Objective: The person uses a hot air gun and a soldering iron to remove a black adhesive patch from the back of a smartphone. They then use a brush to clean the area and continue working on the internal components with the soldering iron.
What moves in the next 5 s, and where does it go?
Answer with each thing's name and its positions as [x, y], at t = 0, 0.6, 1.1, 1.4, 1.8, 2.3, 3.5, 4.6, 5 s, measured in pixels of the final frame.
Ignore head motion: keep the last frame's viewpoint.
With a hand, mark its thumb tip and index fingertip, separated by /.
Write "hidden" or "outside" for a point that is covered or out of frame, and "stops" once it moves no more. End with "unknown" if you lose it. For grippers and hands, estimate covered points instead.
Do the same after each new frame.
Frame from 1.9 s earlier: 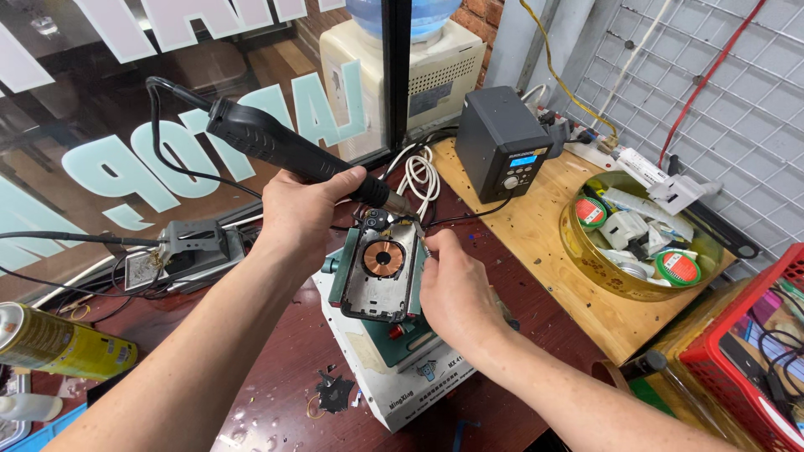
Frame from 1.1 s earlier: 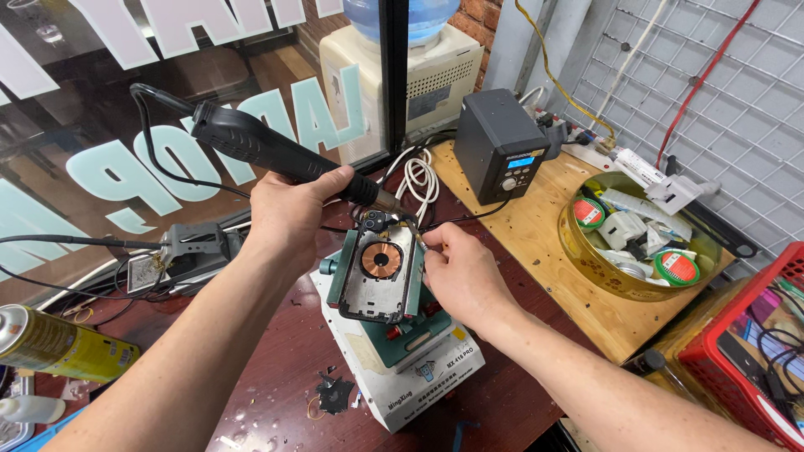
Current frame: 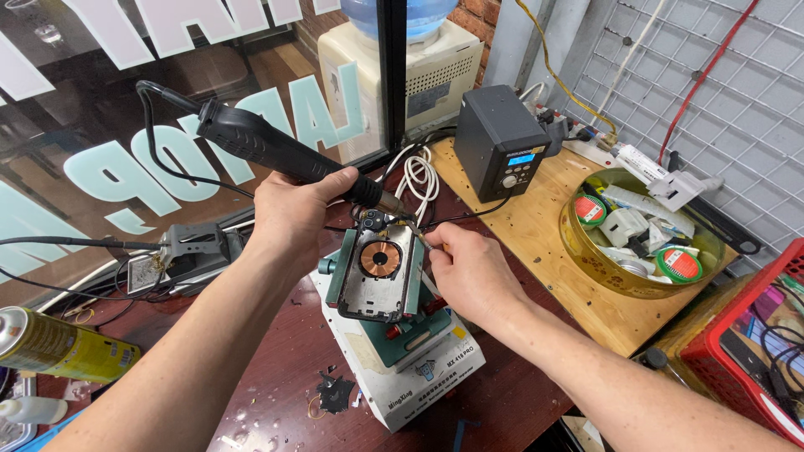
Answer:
thin metal scraper knife: [430, 245] [446, 220] [430, 244] [428, 238] [425, 243] [444, 221] [425, 241] stops
right hand: [434, 252]/[430, 244] [452, 231]/[445, 218] [434, 248]/[436, 247] [436, 251]/[435, 250] [426, 246]/[430, 242] [456, 233]/[454, 231] [429, 246]/[433, 249] stops

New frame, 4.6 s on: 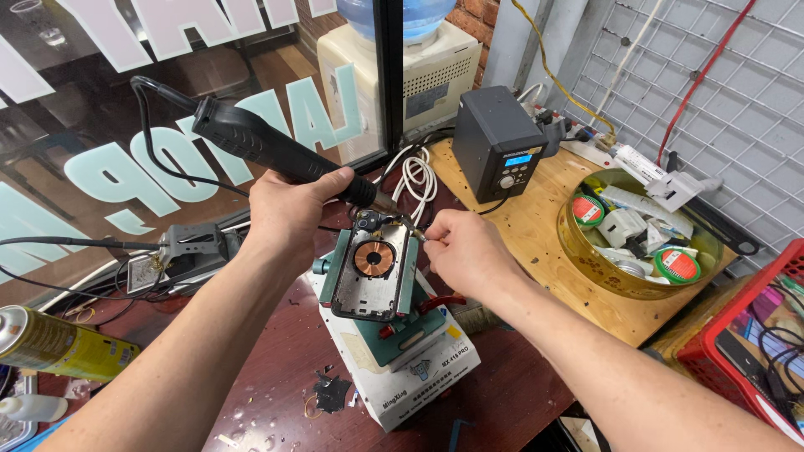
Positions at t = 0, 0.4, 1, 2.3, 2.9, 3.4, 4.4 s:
thin metal scraper knife: [425, 239] [425, 241] [450, 256] [417, 232] [422, 237] [452, 217] [434, 237]
right hand: [426, 245]/[429, 244] [430, 246]/[435, 246] [442, 234]/[440, 236] [421, 251]/[421, 249] [424, 242]/[427, 245] [442, 223]/[442, 225] [441, 245]/[443, 246]

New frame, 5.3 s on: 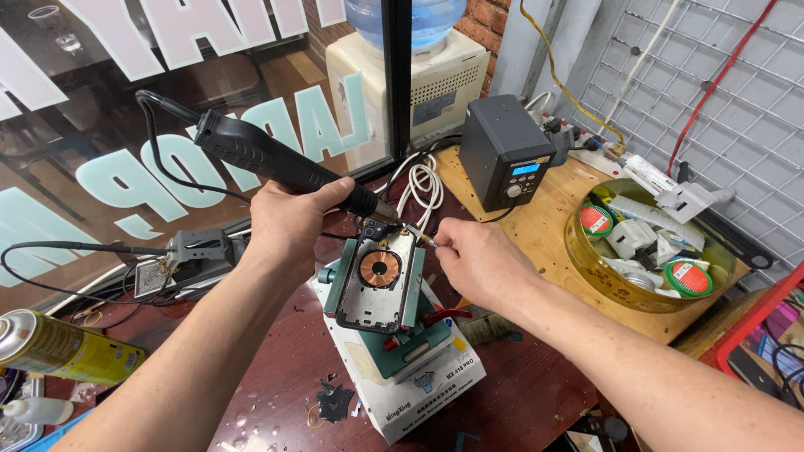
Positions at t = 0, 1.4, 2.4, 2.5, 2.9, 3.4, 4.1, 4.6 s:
black hot air gun: [284, 162] [286, 154] [248, 184] [247, 186] [254, 185] [259, 181] [242, 192] [246, 195]
thin metal scraper knife: [433, 244] [427, 237] [419, 232] [416, 230] [410, 233] [415, 231] [418, 232] [421, 230]
left hand: [347, 183]/[334, 184] [347, 176]/[333, 176] [316, 194]/[301, 195] [317, 192]/[302, 193] [321, 197]/[304, 197] [329, 195]/[310, 197] [316, 201]/[300, 203] [317, 205]/[302, 205]
right hand: [440, 251]/[441, 248] [436, 240]/[436, 244] [435, 234]/[431, 229] [429, 233]/[425, 230] [422, 234]/[417, 238] [425, 234]/[422, 237] [428, 227]/[423, 226] [434, 230]/[428, 229]

